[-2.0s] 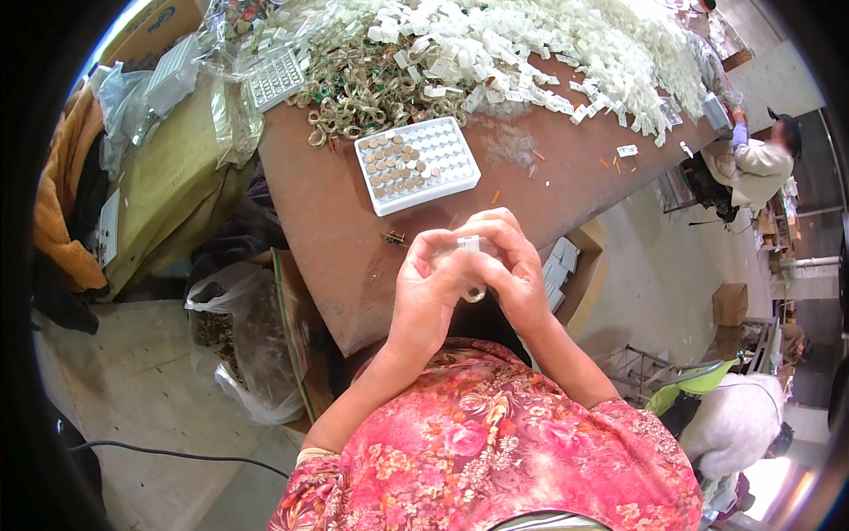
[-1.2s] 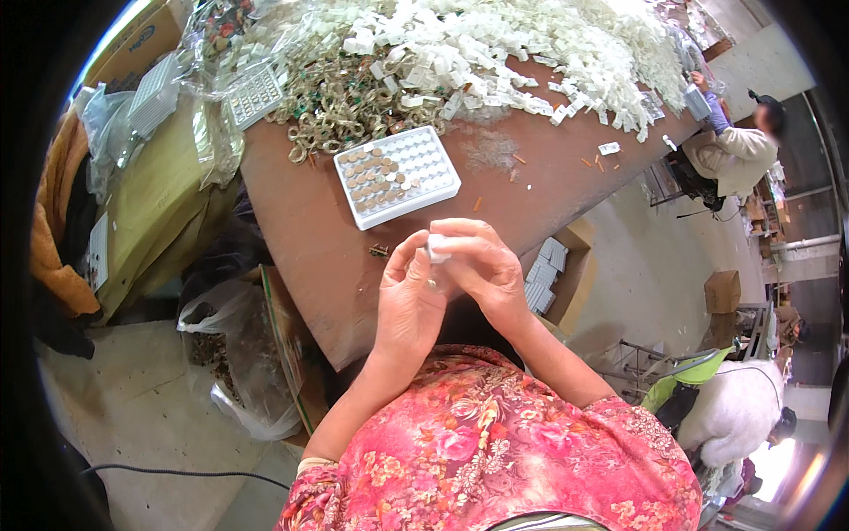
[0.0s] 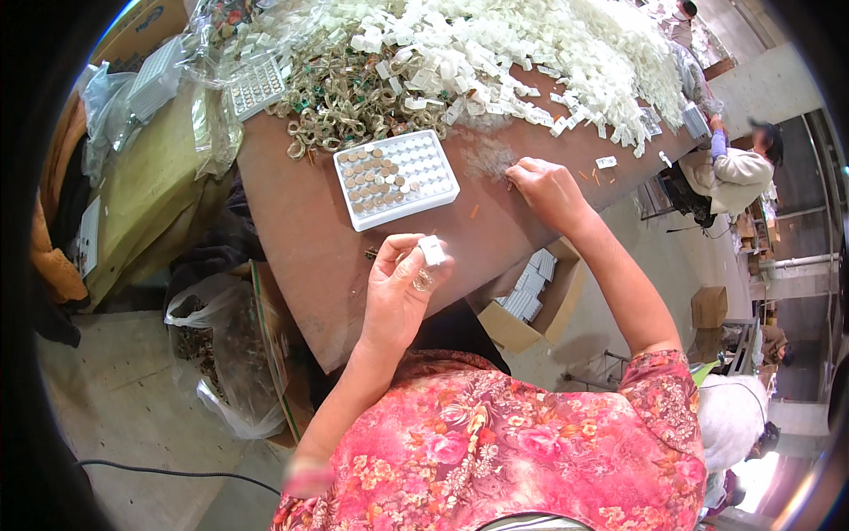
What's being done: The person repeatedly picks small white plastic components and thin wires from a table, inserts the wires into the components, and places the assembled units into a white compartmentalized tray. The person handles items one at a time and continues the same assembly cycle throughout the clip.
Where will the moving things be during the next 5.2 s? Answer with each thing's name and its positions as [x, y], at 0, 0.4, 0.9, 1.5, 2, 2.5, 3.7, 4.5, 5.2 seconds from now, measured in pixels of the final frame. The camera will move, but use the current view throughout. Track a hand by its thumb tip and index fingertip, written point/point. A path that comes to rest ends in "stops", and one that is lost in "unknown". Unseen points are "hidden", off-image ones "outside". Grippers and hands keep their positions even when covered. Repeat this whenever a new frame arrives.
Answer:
small clear plastic tab: hidden hidden hidden [497, 174] [492, 179] [439, 233] [450, 250] hidden hidden
left hand: [416, 259]/[416, 241] [417, 258]/[415, 243] [410, 256]/[413, 240] [404, 248]/[411, 232] [404, 246]/[412, 232] [409, 245]/[420, 233] [422, 251]/[432, 237] [429, 268]/[428, 255] [290, 132]/[281, 136]
right hand: [520, 182]/[514, 175] [516, 177]/[514, 172] [516, 175]/[518, 173] [507, 174]/[505, 171] [498, 170]/[499, 168] [444, 233]/[443, 232] [458, 245]/[460, 242] [483, 251]/[479, 239] [476, 275]/[472, 269]

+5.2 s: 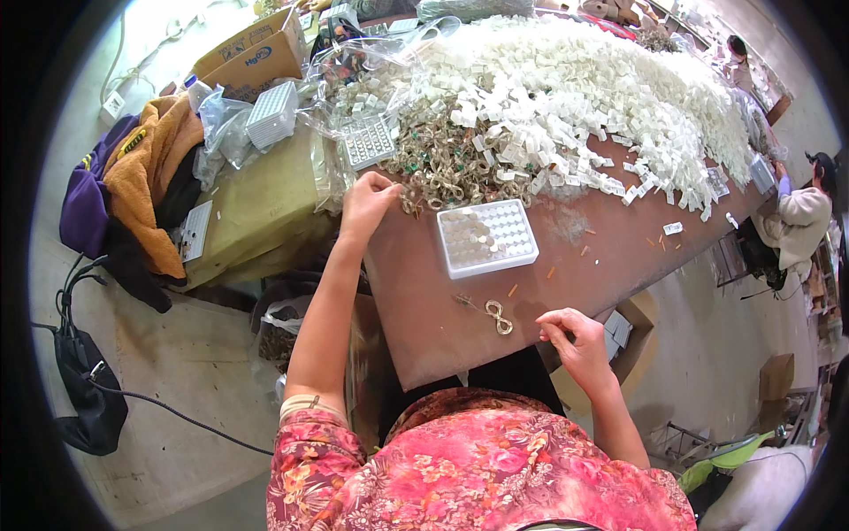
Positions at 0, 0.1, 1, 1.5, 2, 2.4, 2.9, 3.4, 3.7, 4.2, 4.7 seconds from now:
coiled LED wire with green circuit board: [409, 200] [406, 202] [495, 278] [510, 293] [506, 290] [509, 284] [511, 270] [508, 272] [515, 275] [521, 288] [517, 305]
left hand: [398, 187]/[390, 189] [393, 184]/[386, 189] [471, 266]/[471, 271] [484, 274]/[489, 280] [495, 274]/[490, 284] [493, 275]/[489, 285] [503, 286]/[496, 285] [482, 269]/[481, 278] [487, 272]/[483, 280] [510, 291]/[495, 296] [494, 277]/[483, 287]
right hand: [546, 326]/[543, 321] [544, 325]/[541, 320] [501, 251]/[496, 239] [502, 261]/[496, 251] [509, 273]/[515, 260] [522, 273]/[519, 259] [532, 274]/[534, 264] [534, 278]/[539, 269] [545, 277]/[545, 269] [544, 283]/[545, 275] [548, 295]/[552, 287]

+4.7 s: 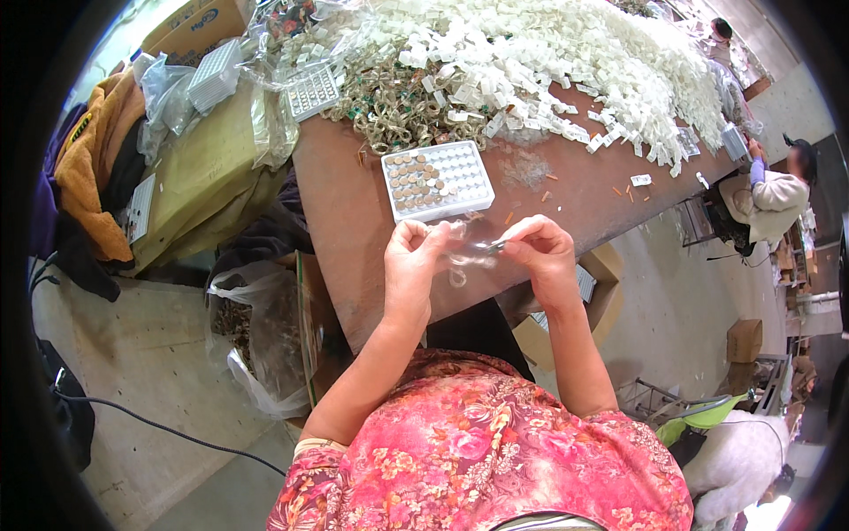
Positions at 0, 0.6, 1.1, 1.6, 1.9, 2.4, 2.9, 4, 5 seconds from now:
coiled LED wire with green circuit board: [472, 255] [484, 263] [456, 286] [458, 294] [461, 295] [458, 293] [461, 279] [497, 248] [462, 265]
left hand: [446, 224]/[434, 236] [475, 257]/[477, 238] [459, 249]/[470, 236] [463, 256]/[474, 248] [465, 257]/[473, 250] [464, 250]/[476, 244] [457, 252]/[455, 238] [459, 144]/[449, 128] [443, 232]/[450, 211]
right hand: [507, 243]/[511, 234] [490, 245]/[492, 242] [484, 253]/[480, 240] [496, 266]/[481, 254] [497, 260]/[485, 246] [487, 272]/[479, 240] [460, 279]/[448, 273] [497, 252]/[503, 244] [470, 214]/[461, 211]

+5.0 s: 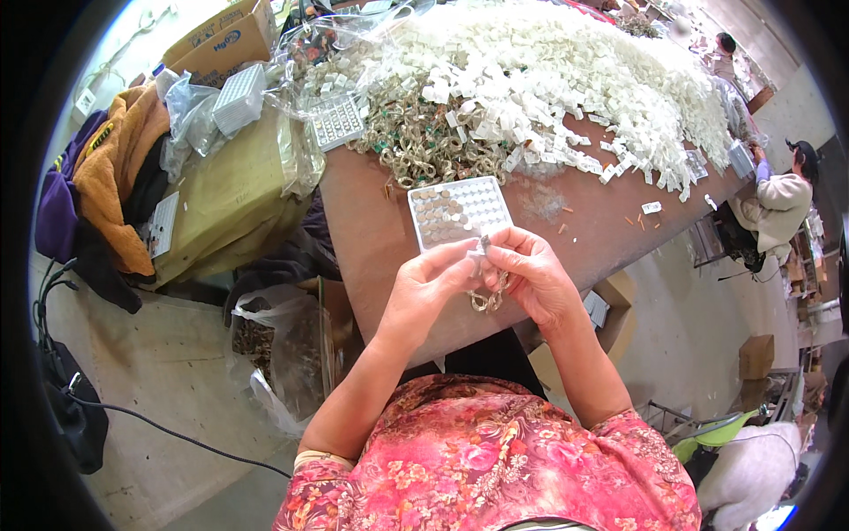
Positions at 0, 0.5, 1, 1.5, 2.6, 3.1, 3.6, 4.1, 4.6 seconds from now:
coiled LED wire with green circuit board: [486, 296] [485, 315] [494, 348] [474, 322] [437, 302] [451, 307] [454, 299] stops
white hinged plastic battery case: [475, 255] [458, 260] [473, 286] [457, 287] [425, 254] [434, 256] [436, 252] stops
silver button cell battery: hidden hidden hidden hidden hidden hidden [445, 191] [448, 228] [436, 260]
left hand: [468, 265]/[474, 245] [461, 287]/[451, 270] [477, 314]/[467, 303] [467, 307]/[451, 301] [409, 264]/[416, 260] [423, 265]/[424, 259] [422, 263]/[426, 252] [420, 263]/[423, 253] [429, 265]/[429, 254]
right hand: [494, 249]/[485, 246] [477, 283]/[470, 280] [484, 303]/[486, 304] [480, 316]/[482, 310] [483, 226]/[482, 214] [467, 193]/[462, 185] [450, 188]/[444, 183] [457, 225]/[456, 218] [456, 264]/[447, 258]

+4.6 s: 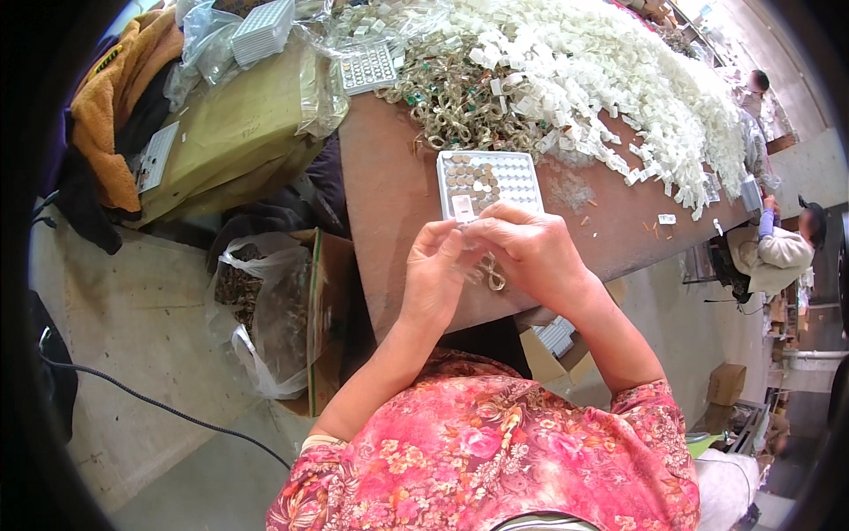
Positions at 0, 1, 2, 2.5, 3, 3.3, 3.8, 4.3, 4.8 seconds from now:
coiled LED wire with green circuit board: [472, 273] [470, 270] [473, 276] [478, 305] [492, 296] [491, 282] [487, 288] stops
white hinged plastic battery case: [464, 216] [461, 219] [460, 222] [483, 259] [483, 252] [483, 248] [483, 254] [492, 253] [494, 256]
silver button cell battery: hidden [489, 170] [462, 233] hidden hidden hidden hidden hidden hidden
small clear plastic tab: hidden hidden hidden hidden hidden hidden hidden [547, 229] [505, 251]
left hand: [451, 234]/[452, 222] [444, 228]/[448, 219] [448, 236]/[453, 226] [463, 245]/[486, 240] [483, 259]/[501, 250] [468, 247]/[477, 233] [466, 254]/[474, 237] [477, 253]/[484, 239] [479, 250]/[490, 239]
right hand: [484, 238]/[475, 230] [494, 170]/[491, 162] [482, 244]/[477, 221] [487, 272]/[488, 245] [504, 272]/[507, 256] [582, 245]/[584, 230] [589, 240]/[582, 232] [558, 231]/[555, 224] [513, 249]/[514, 245]

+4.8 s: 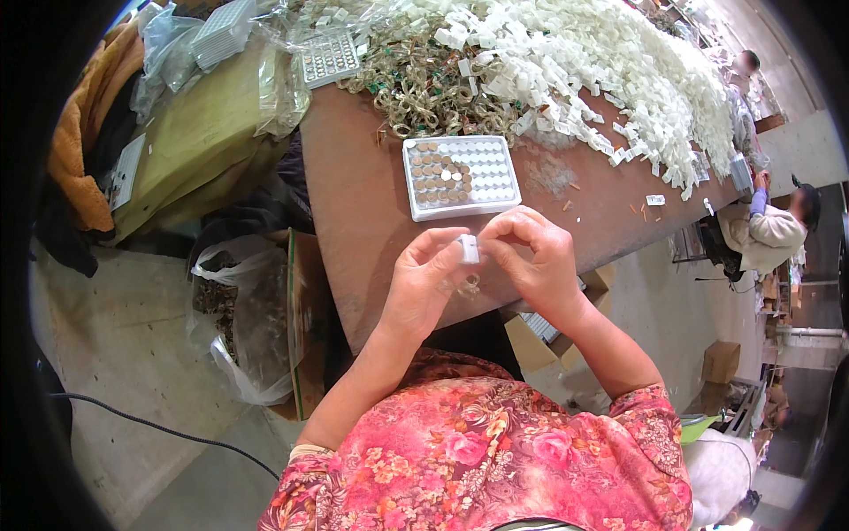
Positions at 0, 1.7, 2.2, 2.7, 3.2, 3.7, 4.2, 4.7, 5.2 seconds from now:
coiled LED wire with green circuit board: [488, 235] [488, 235] [488, 235] [488, 235] [488, 235] [484, 234] [452, 274] [472, 284] [461, 315]
white hinged plastic battery case: hidden hidden hidden hidden hidden [395, 99] [380, 224] [429, 225] [441, 238]
left hand: [452, 244]/[463, 231] [457, 248]/[471, 239] [462, 248]/[474, 239] [384, 51]/[377, 17] [452, 39]/[442, 34] [388, 123]/[384, 89] [395, 228]/[388, 229] [419, 234]/[416, 220] [441, 267]/[431, 250]
right hand: [488, 241]/[488, 237] [491, 247]/[494, 244] [488, 251]/[490, 250] [521, 263]/[520, 249] [526, 270]/[522, 263] [492, 253]/[489, 242] [437, 244]/[440, 236] [460, 237]/[447, 234] [460, 266]/[457, 270]

